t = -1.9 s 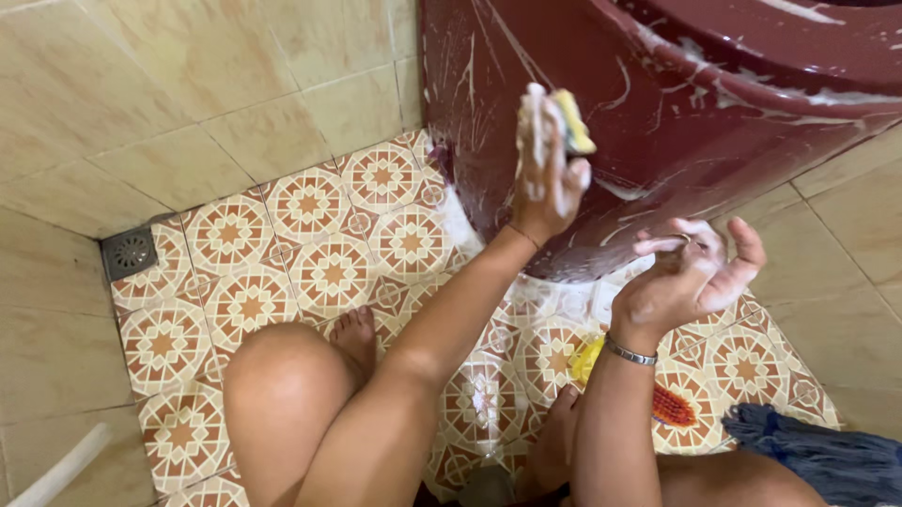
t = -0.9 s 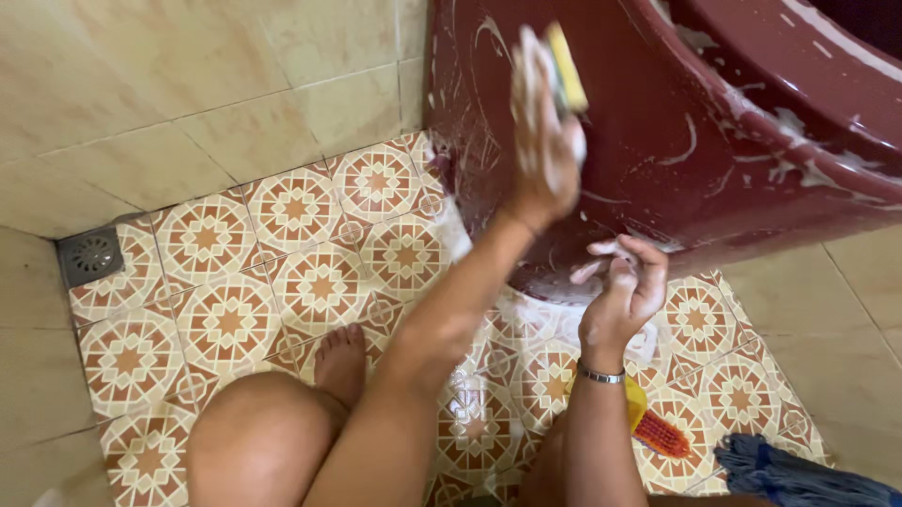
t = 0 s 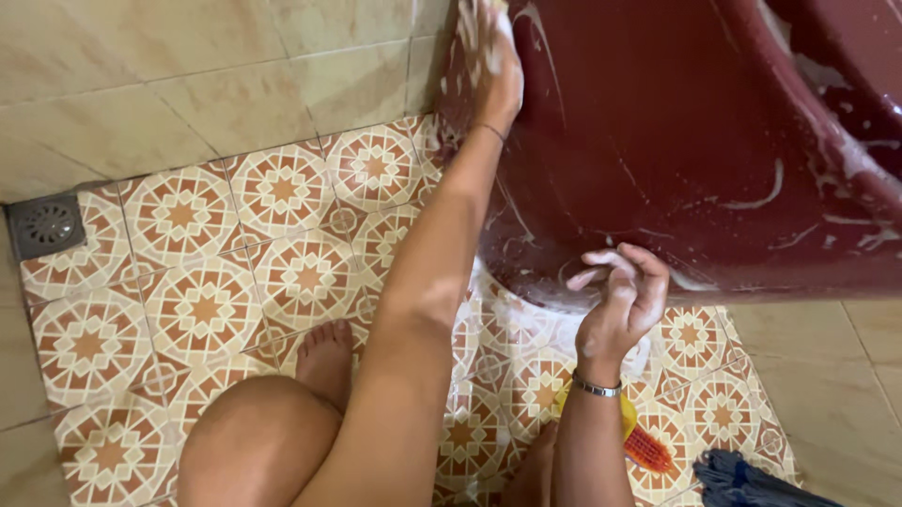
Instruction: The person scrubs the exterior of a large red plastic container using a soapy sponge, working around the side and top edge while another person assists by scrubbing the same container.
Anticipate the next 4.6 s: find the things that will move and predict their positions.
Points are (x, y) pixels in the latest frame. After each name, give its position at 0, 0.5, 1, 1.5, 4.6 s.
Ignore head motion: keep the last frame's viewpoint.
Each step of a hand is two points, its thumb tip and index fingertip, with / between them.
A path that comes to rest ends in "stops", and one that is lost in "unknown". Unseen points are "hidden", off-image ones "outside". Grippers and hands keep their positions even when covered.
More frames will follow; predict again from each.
yellow and green sponge: (496, 7) (537, 168) (482, 140) hidden (610, 0)
left hand: (503, 24)/outside (542, 186)/(534, 157) (488, 147)/(483, 131) (596, 63)/(606, 67) outside
right hand: (625, 271)/(627, 249) (622, 268)/(626, 248) (600, 268)/(603, 247) (611, 275)/(613, 259) (624, 2)/outside

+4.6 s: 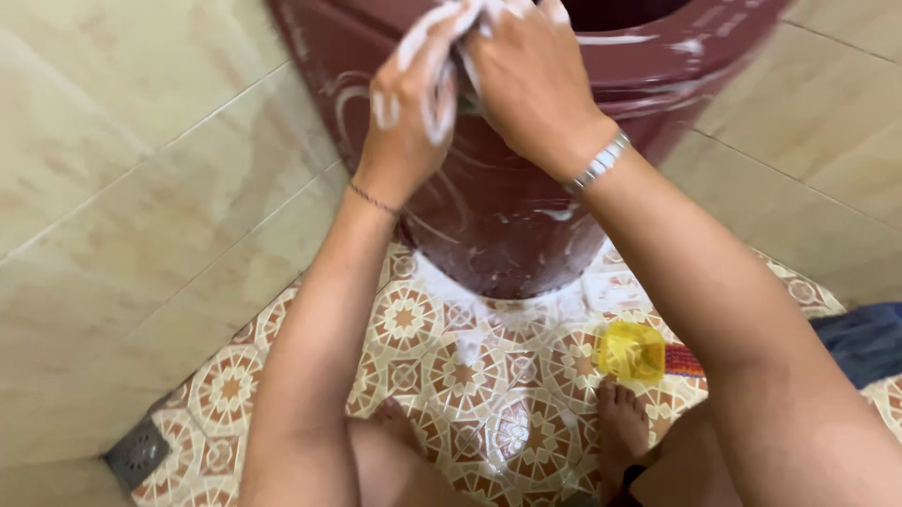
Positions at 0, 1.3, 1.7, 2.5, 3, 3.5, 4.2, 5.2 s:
yellow and green sponge: (467, 63) hidden (619, 112) (479, 217) (524, 243) (555, 261) (562, 296) (528, 200)
left hand: (440, 68)/(462, 11) (686, 39)/outside (624, 153)/(642, 111) (482, 198)/(444, 172) (427, 177)/(396, 157) (555, 265)/(545, 243) (548, 320)/(533, 305) (449, 280)/(444, 258)
right hand: (477, 57)/(481, 54) (671, 140)/(693, 124) (710, 131)/(729, 124) (593, 198)/(605, 184) (588, 201)/(603, 190) (561, 269)/(548, 264) (562, 309)/(567, 305) (518, 225)/(540, 196)

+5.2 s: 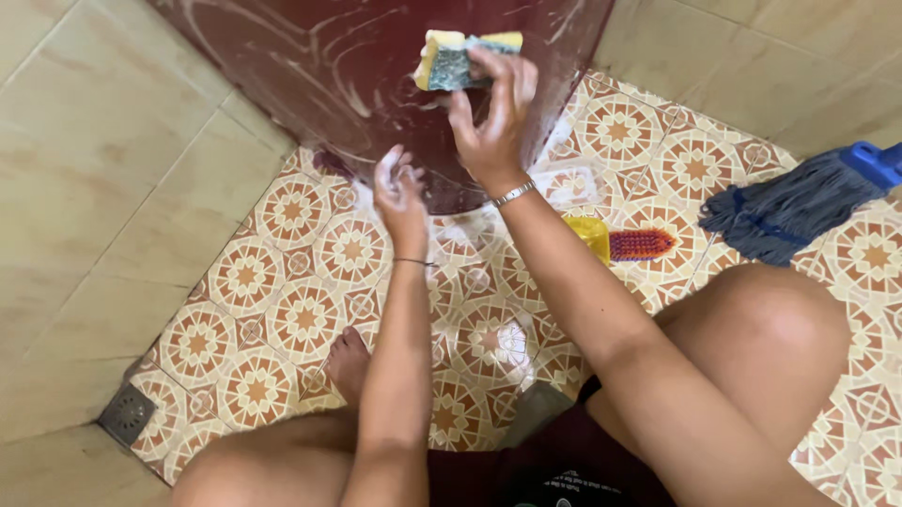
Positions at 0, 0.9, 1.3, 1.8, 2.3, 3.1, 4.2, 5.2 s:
yellow and green sponge: (465, 61) (482, 198) (480, 214) (475, 181) (457, 60) (461, 175) (469, 197) (457, 110)
left hand: (409, 172)/(400, 148) (471, 204)/(468, 198) (468, 214)/(468, 209) (464, 188)/(448, 179) (465, 124)/(426, 71) (468, 193)/(447, 176) (450, 195)/(447, 185) (478, 156)/(431, 120)
right hand: (461, 95)/(477, 53) (500, 213)/(502, 199) (493, 219)/(492, 213) (504, 185)/(500, 182) (513, 102)/(501, 54) (485, 181)/(477, 176) (497, 194)/(486, 195) (491, 138)/(483, 108)

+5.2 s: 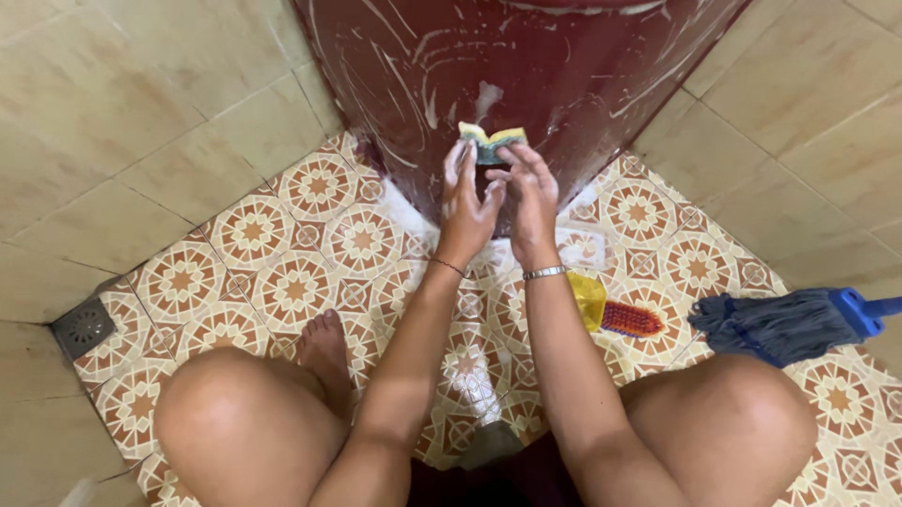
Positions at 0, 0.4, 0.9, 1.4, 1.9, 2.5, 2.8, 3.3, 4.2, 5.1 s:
yellow and green sponge: (492, 142) (457, 216) (451, 251) (457, 253) (469, 202) (493, 140) (470, 184) (451, 230) (451, 252) (464, 132)
left hand: (499, 186)/(468, 144) (471, 234)/(441, 213) (464, 255)/(451, 248) (463, 256)/(456, 249) (459, 210)/(447, 190) (490, 175)/(473, 135) (469, 208)/(455, 180) (442, 233)/(442, 225) (435, 248)/(452, 246) (465, 182)/(454, 127)
right hand: (515, 173)/(514, 148) (479, 226)/(471, 219) (468, 256)/(460, 257) (471, 258)/(462, 255) (492, 217)/(483, 205) (525, 171)/(519, 147) (494, 203)/(490, 190) (473, 240)/(468, 236) (471, 259)/(459, 256) (488, 175)/(495, 142)

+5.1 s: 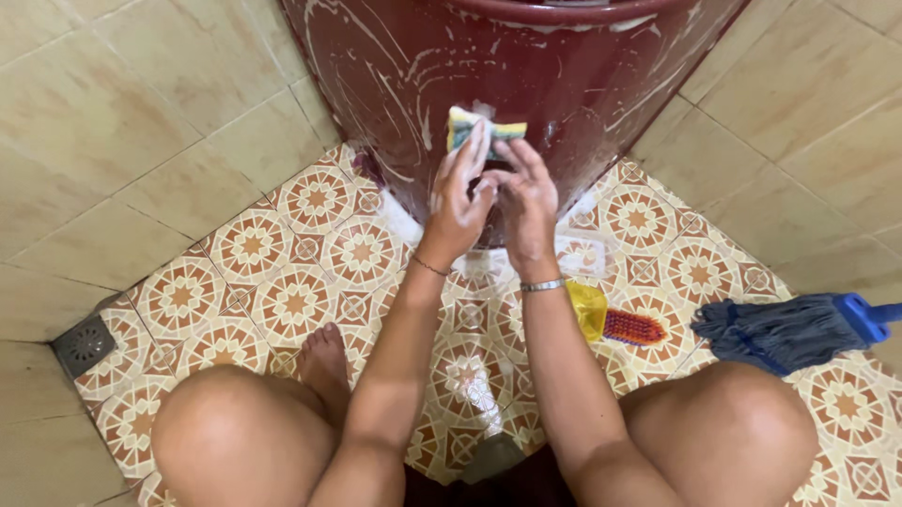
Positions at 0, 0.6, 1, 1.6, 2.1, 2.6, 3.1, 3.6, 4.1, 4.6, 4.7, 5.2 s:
yellow and green sponge: (486, 134) (509, 175) (500, 236) (488, 263) (507, 230) (521, 121) (466, 199) (439, 243) (439, 206) (511, 92) (530, 85) (511, 130)
left hand: (487, 181)/(478, 129) (506, 206)/(507, 171) (497, 249)/(494, 240) (494, 272)/(493, 261) (510, 241)/(509, 228) (528, 174)/(513, 129) (480, 218)/(457, 204) (427, 243)/(433, 237) (421, 215)/(427, 201) (481, 139)/(477, 96) (501, 132)/(496, 83) (506, 170)/(484, 139)
right hand: (510, 175)/(515, 143) (520, 198)/(536, 184) (506, 246)/(510, 244) (498, 268)/(497, 267) (528, 238)/(520, 237) (543, 158)/(551, 127) (492, 217)/(484, 211) (470, 249)/(453, 247) (470, 223)/(456, 216) (551, 151)/(545, 105) (572, 145)/(572, 92) (522, 174)/(533, 144)

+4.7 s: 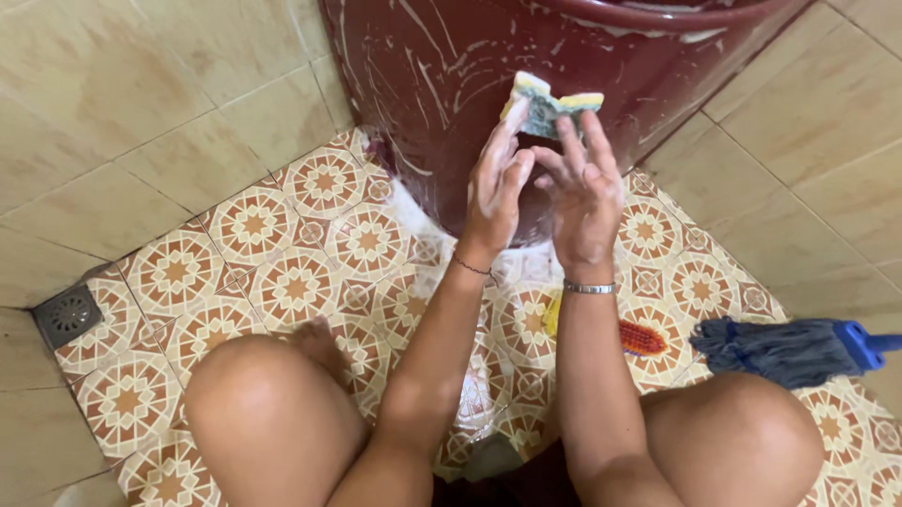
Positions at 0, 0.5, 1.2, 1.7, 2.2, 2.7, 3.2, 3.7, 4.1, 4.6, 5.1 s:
yellow and green sponge: (550, 108) (524, 147) (492, 258) (518, 244) (572, 135) (453, 200) (424, 211) (427, 241) (440, 227) (530, 191) (516, 228)
left hand: (522, 151)/(516, 105) (520, 185)/(498, 155) (491, 264)/(481, 254) (515, 256)/(514, 240) (496, 193)/(501, 172) (442, 229)/(438, 216) (434, 223)/(417, 207) (427, 237)/(419, 226) (429, 233)/(428, 220) (517, 248)/(516, 209) (516, 270)/(517, 240)
right hand: (589, 166)/(586, 115) (532, 188)/(543, 160) (485, 267)/(491, 256) (507, 257)/(517, 249) (561, 143)/(586, 136) (456, 223)/(467, 204) (434, 243)/(432, 222) (435, 259)/(430, 246) (450, 245)/(442, 232) (531, 212)/(539, 191) (518, 245)/(531, 226)

